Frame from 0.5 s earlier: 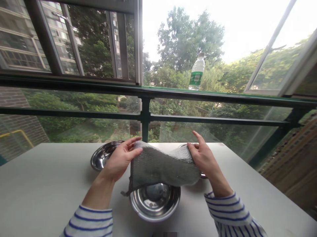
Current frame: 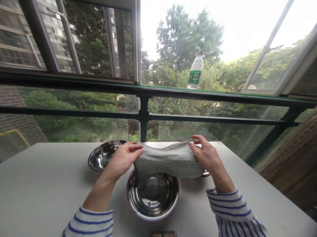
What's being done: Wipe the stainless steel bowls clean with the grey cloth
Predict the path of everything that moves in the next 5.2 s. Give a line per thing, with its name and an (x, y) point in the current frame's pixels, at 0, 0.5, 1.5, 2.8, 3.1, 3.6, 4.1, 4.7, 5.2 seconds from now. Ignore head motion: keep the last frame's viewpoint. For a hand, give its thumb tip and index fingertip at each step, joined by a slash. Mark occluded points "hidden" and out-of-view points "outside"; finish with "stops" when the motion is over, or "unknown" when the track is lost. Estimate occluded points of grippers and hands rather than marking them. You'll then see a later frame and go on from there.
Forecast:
grey cloth: (167, 161) (164, 158) (162, 161) (167, 156) (165, 162) (162, 173) (162, 166) (156, 159) (148, 166)
left hand: (146, 149)/(145, 148) (139, 149)/(139, 142) (142, 141)/(141, 143) (151, 146)/(147, 143) (162, 147)/(163, 144) (163, 151)/(160, 148) (155, 146)/(150, 142) (131, 173)/(133, 177) (138, 184)/(139, 174)
right hand: (191, 142)/(191, 137) (195, 145)/(193, 140) (185, 143)/(184, 144) (171, 150)/(171, 152) (171, 152)/(169, 154) (162, 159)/(159, 148) (166, 154)/(162, 144) (165, 165)/(156, 155) (155, 170)/(148, 161)

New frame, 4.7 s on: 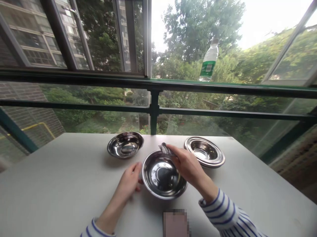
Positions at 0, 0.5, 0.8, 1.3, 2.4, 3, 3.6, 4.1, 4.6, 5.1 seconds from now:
grey cloth: (166, 150) (158, 156) (157, 154) (151, 159) (148, 174) (148, 179) (161, 185) (156, 182) (163, 189) (156, 180)
left hand: (143, 161)/(145, 164) (149, 170)/(150, 163) (150, 171)/(151, 163) (149, 171)/(151, 164) (144, 165)/(152, 167) (148, 169)/(149, 162) (150, 170)/(151, 163) (149, 170)/(150, 163) (149, 169)/(150, 164) (153, 172)/(155, 165)
right hand: (175, 156)/(166, 146) (165, 160)/(158, 152) (159, 157)/(155, 152) (154, 162)/(149, 159) (147, 175)/(143, 175) (152, 189)/(148, 191) (159, 199)/(157, 206) (159, 194)/(154, 199) (164, 208)/(162, 209) (156, 199)/(147, 191)

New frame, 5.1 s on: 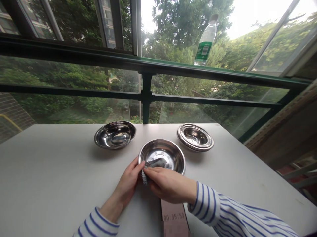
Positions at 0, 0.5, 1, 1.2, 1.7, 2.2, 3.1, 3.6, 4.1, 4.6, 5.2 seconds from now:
grey cloth: (151, 167) (170, 170) (171, 164) (162, 171) (161, 171) (169, 155) (161, 138) (158, 138) (164, 145) (148, 148) (142, 148)
stainless steel bowl: (162, 162) (161, 164) (159, 164) (161, 163) (159, 164) (157, 169) (159, 166) (161, 167) (159, 168) (159, 170) (157, 168)
right hand: (151, 185)/(142, 179) (170, 193)/(163, 192) (172, 188)/(167, 190) (161, 191)/(151, 187) (162, 197)/(152, 192) (175, 176)/(173, 179) (157, 155)/(160, 157) (156, 155)/(158, 157) (166, 147)/(163, 143) (152, 148)/(145, 147) (145, 150)/(139, 149)

